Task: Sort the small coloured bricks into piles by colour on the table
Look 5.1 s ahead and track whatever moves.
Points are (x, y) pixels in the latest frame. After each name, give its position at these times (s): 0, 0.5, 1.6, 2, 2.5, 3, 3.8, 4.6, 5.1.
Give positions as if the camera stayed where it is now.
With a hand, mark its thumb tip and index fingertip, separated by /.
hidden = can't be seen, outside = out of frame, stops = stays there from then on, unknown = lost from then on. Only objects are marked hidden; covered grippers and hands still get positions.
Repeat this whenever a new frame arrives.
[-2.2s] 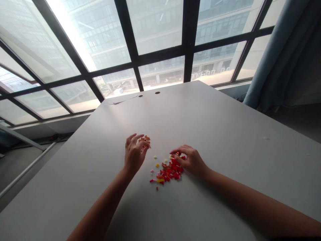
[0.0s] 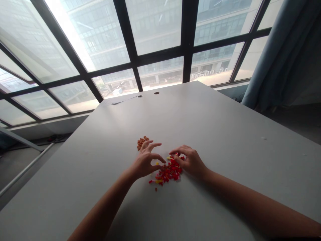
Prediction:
small brown brick: hidden hidden hidden hidden hidden (168, 163) (142, 144) hidden hidden
left hand: (162, 167)/(164, 163) (165, 166)/(164, 165) (164, 166)/(165, 162) (149, 150)/(150, 150) (167, 163)/(168, 159) (168, 163)/(169, 162) (141, 146)/(143, 145) (147, 152)/(148, 152) (160, 173)/(162, 170)
right hand: (173, 155)/(170, 155) (173, 155)/(169, 155) (173, 155)/(170, 155) (173, 155)/(170, 155) (174, 154)/(170, 154) (175, 153)/(171, 153) (174, 153)/(171, 153) (171, 160)/(168, 160) (171, 168)/(170, 170)

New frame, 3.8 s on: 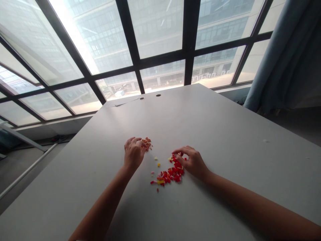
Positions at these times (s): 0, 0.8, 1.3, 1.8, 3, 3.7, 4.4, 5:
small brown brick: hidden hidden hidden hidden (167, 163) (140, 144) hidden hidden
small brown brick: hidden hidden hidden hidden hidden hidden (168, 163) (144, 146)
left hand: (143, 147)/(145, 146) (149, 153)/(150, 153) (162, 174)/(163, 171) (164, 172)/(165, 172) (165, 163)/(165, 163) (139, 145)/(140, 144) (165, 163)/(165, 163) (144, 147)/(145, 146)
right hand: (176, 154)/(173, 154) (172, 161)/(170, 161) (172, 169)/(172, 171) (173, 166)/(172, 167) (169, 162)/(169, 164) (174, 166)/(173, 167) (168, 162)/(169, 164) (172, 159)/(170, 160)

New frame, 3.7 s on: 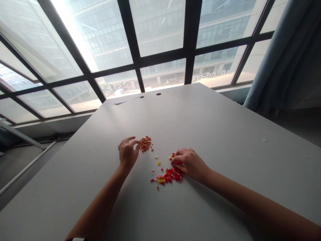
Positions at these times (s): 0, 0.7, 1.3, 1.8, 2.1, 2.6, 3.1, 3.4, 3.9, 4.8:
small brown brick: hidden (168, 161) (144, 145) hidden hidden hidden hidden hidden hidden hidden
left hand: (139, 143)/(140, 143) (165, 161)/(165, 161) (144, 146)/(145, 144) (165, 170)/(167, 169) (161, 164)/(163, 163) (153, 165)/(152, 164) (157, 183)/(157, 184) (148, 148)/(149, 149) (154, 162)/(155, 163) (153, 160)/(155, 161)
right hand: (174, 165)/(172, 166) (168, 161)/(168, 163) (172, 158)/(170, 159) (175, 154)/(173, 154) stops

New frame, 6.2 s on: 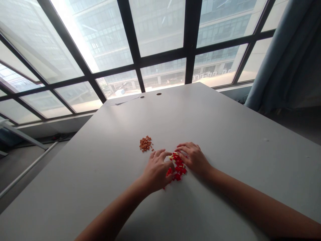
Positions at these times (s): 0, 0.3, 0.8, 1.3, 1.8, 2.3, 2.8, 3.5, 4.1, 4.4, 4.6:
left hand: (173, 174)/(173, 171) (170, 175)/(172, 171) (168, 175)/(169, 172) (159, 161)/(161, 161) (167, 170)/(168, 170) (170, 175)/(172, 176) (143, 144)/(144, 144) (151, 148)/(142, 135) (151, 151)/(145, 140) stops

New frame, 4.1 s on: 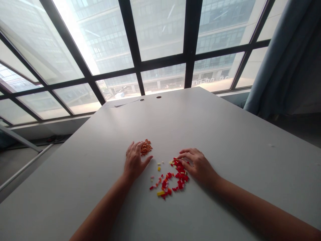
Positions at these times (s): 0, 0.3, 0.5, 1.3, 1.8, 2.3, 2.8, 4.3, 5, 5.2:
left hand: (150, 156)/(144, 143) (150, 154)/(146, 143) (150, 154)/(146, 143) (147, 153)/(145, 146) (153, 155)/(153, 154) (157, 157)/(158, 157) (164, 162)/(165, 162) (153, 154)/(154, 155) (165, 160)/(165, 161) (165, 160)/(165, 161)
right hand: (180, 160)/(178, 160) (180, 160)/(176, 160) (180, 160)/(176, 160) (179, 165)/(178, 163) (178, 162)/(176, 161) (176, 163)/(176, 162) (174, 160)/(174, 160) (174, 161)/(172, 161) (169, 159)/(168, 159) (168, 159)/(167, 159)

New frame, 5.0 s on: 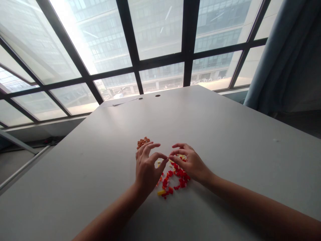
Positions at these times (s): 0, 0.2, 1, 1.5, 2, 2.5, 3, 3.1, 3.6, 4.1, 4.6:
small brown brick: (168, 158) (167, 158) (138, 142) hidden hidden hidden hidden hidden hidden hidden hidden
tiny brown brick: (169, 157) (169, 158) (157, 148) (155, 137) (155, 137) hidden hidden hidden hidden hidden hidden
small orange-brown brick: hidden hidden hidden hidden hidden (175, 147) (170, 153) (166, 150) (147, 149) (129, 148) (129, 148)
left hand: (165, 157)/(165, 158) (165, 157)/(166, 159) (137, 143)/(137, 142) (140, 145)/(141, 144) (146, 146)/(148, 144) (153, 143)/(155, 146) (168, 154)/(167, 154) (162, 150)/(161, 152) (140, 147)/(141, 142) (164, 162)/(163, 161) (163, 161)/(163, 163)
right hand: (169, 156)/(169, 157) (169, 157)/(168, 157) (157, 148)/(158, 148) (181, 155)/(180, 155) (180, 153)/(179, 154) (176, 148)/(175, 148) (170, 153)/(170, 153) (174, 154)/(172, 154) (180, 158)/(179, 160) (169, 159)/(170, 162) (168, 159)/(167, 163)

